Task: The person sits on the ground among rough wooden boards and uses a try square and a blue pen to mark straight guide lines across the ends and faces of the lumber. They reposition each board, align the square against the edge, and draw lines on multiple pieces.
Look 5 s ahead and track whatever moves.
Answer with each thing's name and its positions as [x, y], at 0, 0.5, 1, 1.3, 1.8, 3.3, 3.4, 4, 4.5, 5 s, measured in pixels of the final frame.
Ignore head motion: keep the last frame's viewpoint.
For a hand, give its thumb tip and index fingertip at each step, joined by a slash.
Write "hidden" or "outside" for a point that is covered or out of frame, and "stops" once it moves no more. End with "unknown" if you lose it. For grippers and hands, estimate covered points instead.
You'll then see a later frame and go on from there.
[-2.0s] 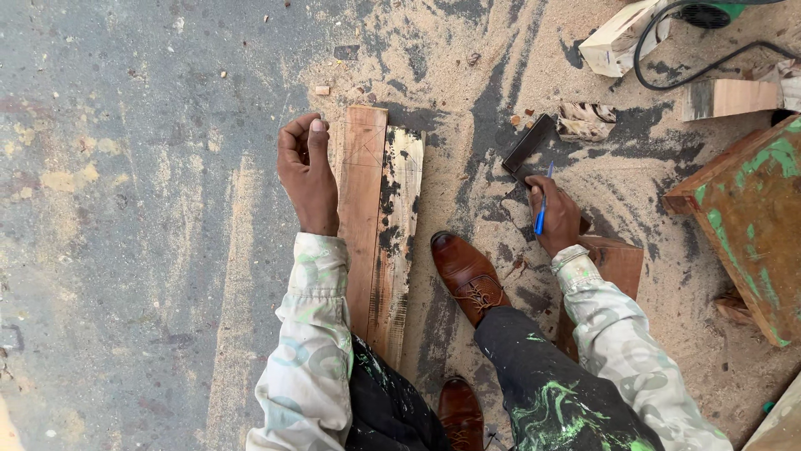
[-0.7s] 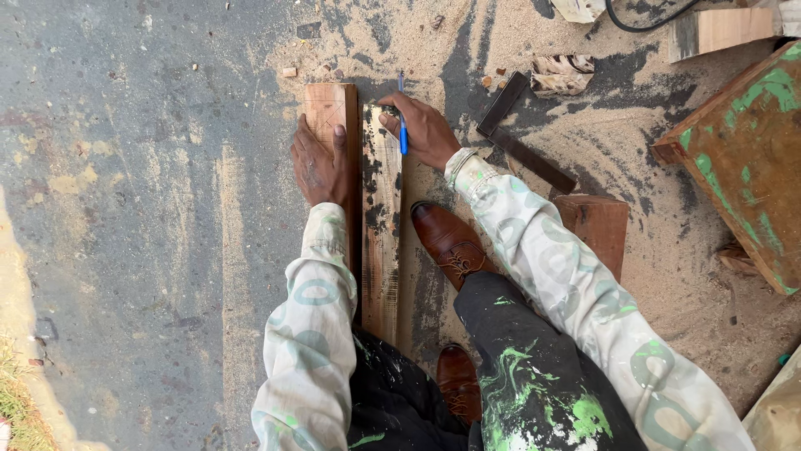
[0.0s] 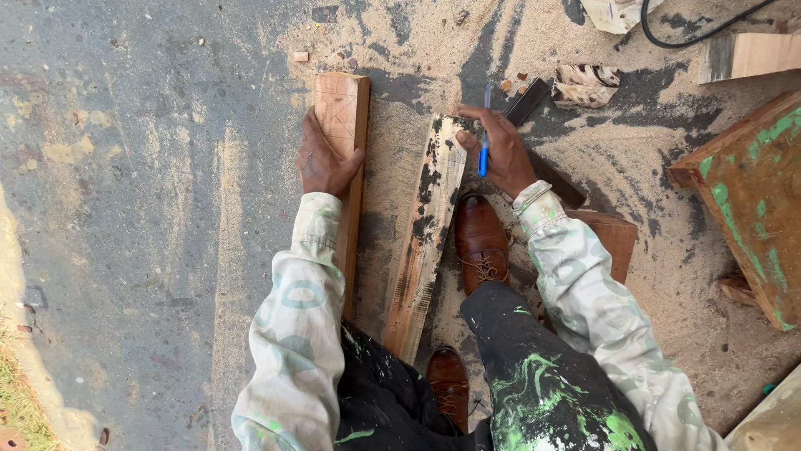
reddish-brown wooden beam: [344, 200] [332, 194] [332, 193] [330, 199] [355, 159] [376, 299] [393, 315] [406, 314] [404, 310] [419, 314]
blue ballpoint pen: [484, 140] [544, 163] [544, 160] [549, 158] [568, 123] outside outside [511, 49] [513, 61] [549, 93]
left hand: [366, 147]/[300, 96] [339, 143]/[286, 91] [339, 140]/[292, 87] [338, 145]/[295, 100] [376, 158]/[321, 112] [391, 407]/[338, 394] [393, 402]/[349, 397] [422, 392]/[374, 394] [362, 358]/[356, 371] [374, 376]/[365, 388]
right hand: [446, 122]/[448, 99] [504, 167]/[525, 132] [510, 160]/[526, 132] [517, 160]/[530, 128] [517, 135]/[545, 100] outside outside [533, 48]/[510, 60] [526, 77]/[513, 75] [528, 111]/[514, 88]

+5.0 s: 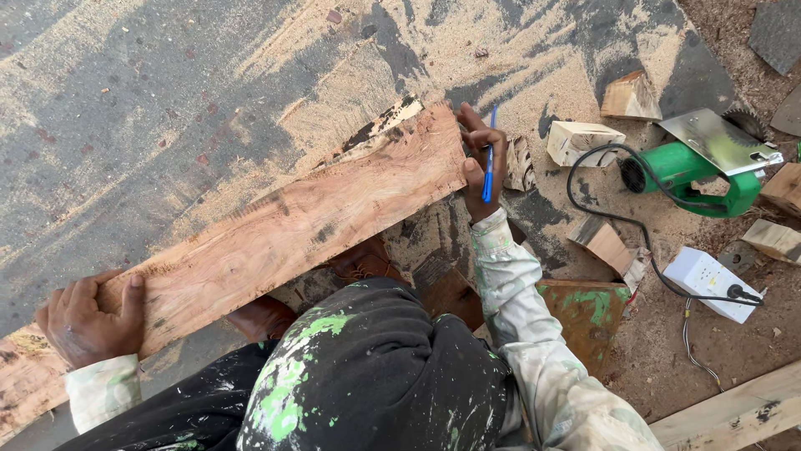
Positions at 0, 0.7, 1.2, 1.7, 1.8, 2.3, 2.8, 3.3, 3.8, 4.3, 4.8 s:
reddish-brown wooden beam: [244, 257] [222, 242] [210, 245] [208, 264] [206, 270] [231, 285] [279, 227] stops
dark metal try square: [458, 184] [458, 184] [465, 186] [520, 177] [460, 160] [368, 147] [360, 148] [341, 169] [346, 163] stops
blue ballpoint pen: [491, 158] [450, 160] [487, 203] [543, 229] [502, 207] [414, 183] [405, 182] [434, 185] [530, 190] [532, 195] [512, 195]
left hand: [139, 287]/[116, 294] [98, 281]/[99, 290] [91, 282]/[95, 287] [100, 281]/[106, 285] [106, 282]/[111, 285] [115, 289]/[114, 294] [298, 198]/[276, 131] [307, 155]/[298, 124] [312, 154]/[299, 122] [300, 161]/[288, 134] [293, 166]/[292, 132]
right hand: [471, 157]/[472, 135] [425, 149]/[436, 124] [462, 204]/[479, 187] [522, 212]/[524, 196] [479, 192]/[482, 174] [382, 179]/[388, 156] [375, 182]/[380, 159] [414, 182]/[397, 156] [550, 194]/[507, 160] [543, 192]/[509, 170] [506, 183]/[488, 164]

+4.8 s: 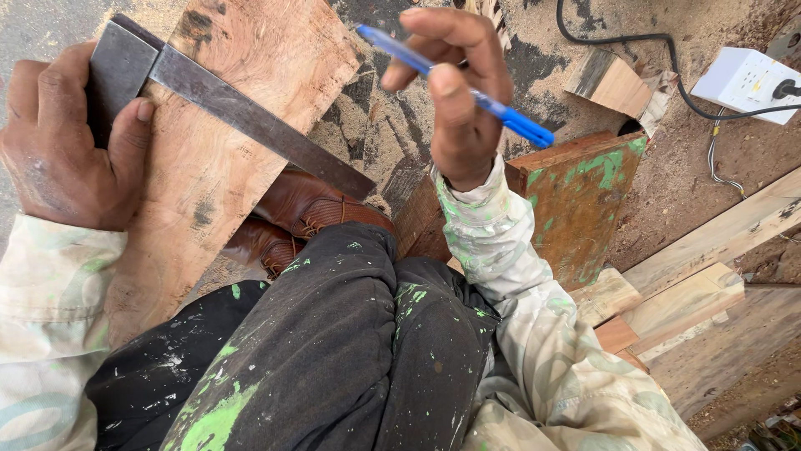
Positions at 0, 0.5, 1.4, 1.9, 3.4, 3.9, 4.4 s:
dark metal try square: [206, 91] [192, 78] [188, 77] [213, 94] [230, 46] [235, 42] [230, 28]
blue ballpoint pen: [457, 86] [244, 81] [219, 73] [422, 118] [397, 71] [393, 63] [298, 33]
left hand: [136, 128]/[96, 77] [158, 101]/[97, 51] [155, 101]/[100, 52] [145, 104]/[93, 58] [135, 79]/[111, 18] [139, 79]/[109, 14] [161, 58]/outside
right hand: [442, 73]/[409, 39] [224, 84]/[183, 42] [196, 74]/[178, 40] [388, 107]/[366, 66] [376, 83]/[353, 31] [368, 77]/[346, 16] [269, 36]/outside

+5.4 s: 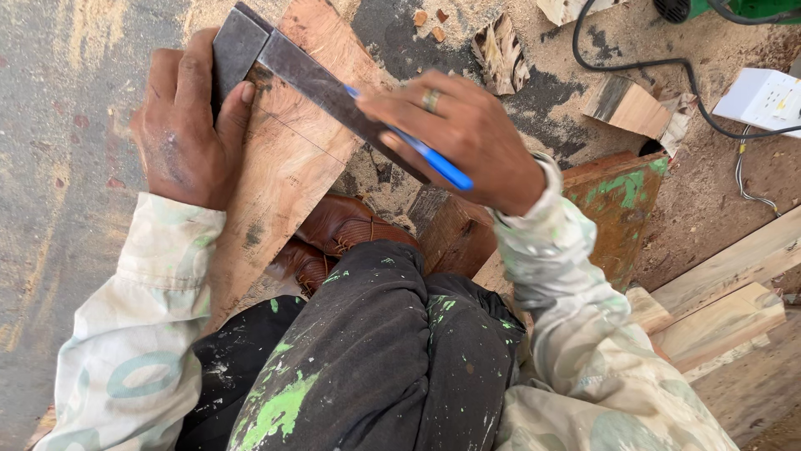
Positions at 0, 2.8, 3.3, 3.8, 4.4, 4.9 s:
reddish-brown wooden beam: [259, 200] [111, 351] [125, 354] [183, 348] [204, 327] [194, 320]
dark metal try square: [298, 69] [101, 239] [117, 243] [157, 244] [162, 255] [153, 262]
blue ballpoint pen: [411, 139] hidden hidden [472, 171] [407, 42] [423, 46]
left hand: [246, 93]/[210, 41] [153, 250]/[95, 236] [146, 254]/[124, 238] [172, 254]/[165, 240] [177, 293]/[153, 270] [184, 298]/[143, 274]

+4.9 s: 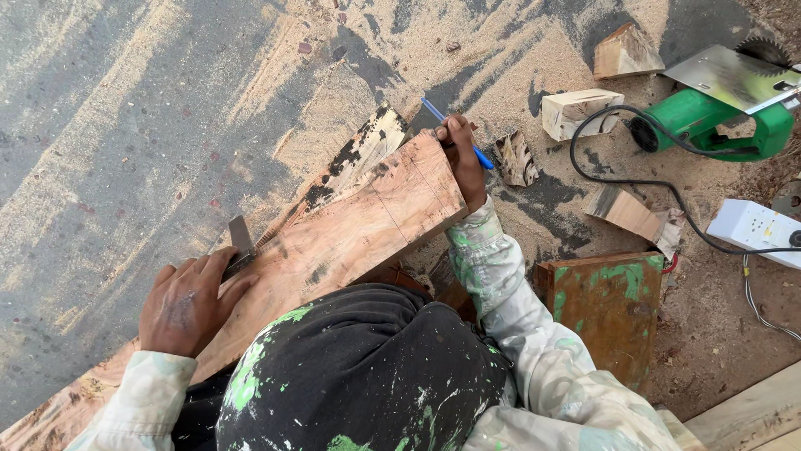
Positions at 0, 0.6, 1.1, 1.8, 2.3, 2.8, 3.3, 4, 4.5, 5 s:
reddish-brown wooden beam: [257, 288] [240, 287] [246, 279] stops
dark metal try square: [240, 246] [224, 233] [274, 283] [361, 235] [366, 233] [371, 234] [370, 235] [371, 233] [372, 231] [404, 210]
blue ballpoint pen: [458, 134] [463, 158] [521, 171] [488, 220] [444, 272] [424, 264] [427, 261] [436, 250] [440, 264] [481, 250]
left hand: [250, 278]/[230, 254] [217, 258]/[209, 238] [268, 299]/[250, 274] [358, 253]/[333, 240] [354, 237]/[357, 233] [356, 246]/[357, 235] [355, 243]/[357, 235] [355, 241]/[359, 233] [355, 247]/[358, 233] [380, 237]/[389, 211]
right hand: [455, 118]/[448, 120] [442, 153]/[446, 143] [509, 161]/[507, 153] [472, 229]/[466, 216] [418, 256]/[423, 245] [402, 253]/[401, 240] [401, 250]/[399, 239] [409, 234]/[404, 225] [406, 244]/[409, 239] [459, 231]/[457, 222]

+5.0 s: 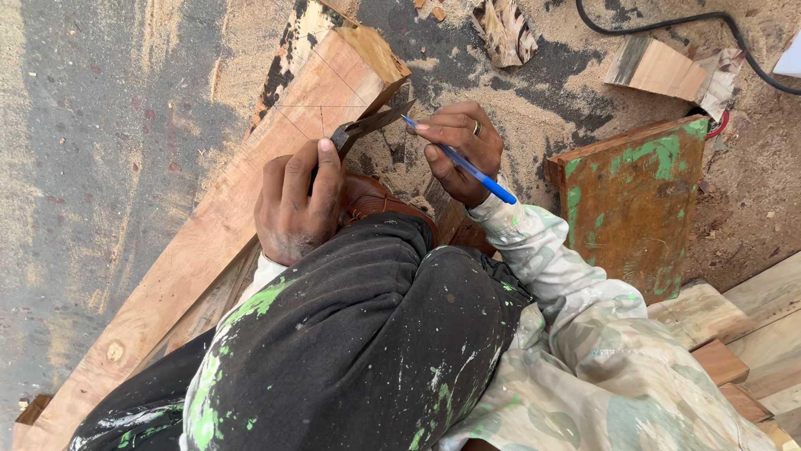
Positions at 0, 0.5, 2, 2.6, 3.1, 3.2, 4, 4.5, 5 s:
reddish-brown wooden beam: [206, 241] [206, 241] [206, 241] [206, 241] [206, 241] [206, 241] [145, 315] [154, 283] [145, 290]
dark metal try square: [353, 130] [354, 125] [353, 130] [357, 126] [153, 259] [175, 278] [333, 421] [337, 377] [337, 377]
blue ballpoint pen: [459, 160] [472, 149] [439, 140] [447, 153] [525, 124] [525, 117] [273, 68] [266, 52] [221, 61]
left hand: [335, 169]/[329, 138] [340, 163]/[340, 128] [334, 158]/[343, 134] [338, 164]/[343, 132] [164, 287]/[105, 304] unknown
right hand: [428, 142]/[424, 130] [437, 131]/[435, 119] [418, 129]/[403, 113] [414, 136]/[397, 120] [504, 117]/[486, 92] [506, 113]/[488, 87] [316, 119]/[253, 96] [310, 103]/[246, 80] [261, 124]/[220, 93]

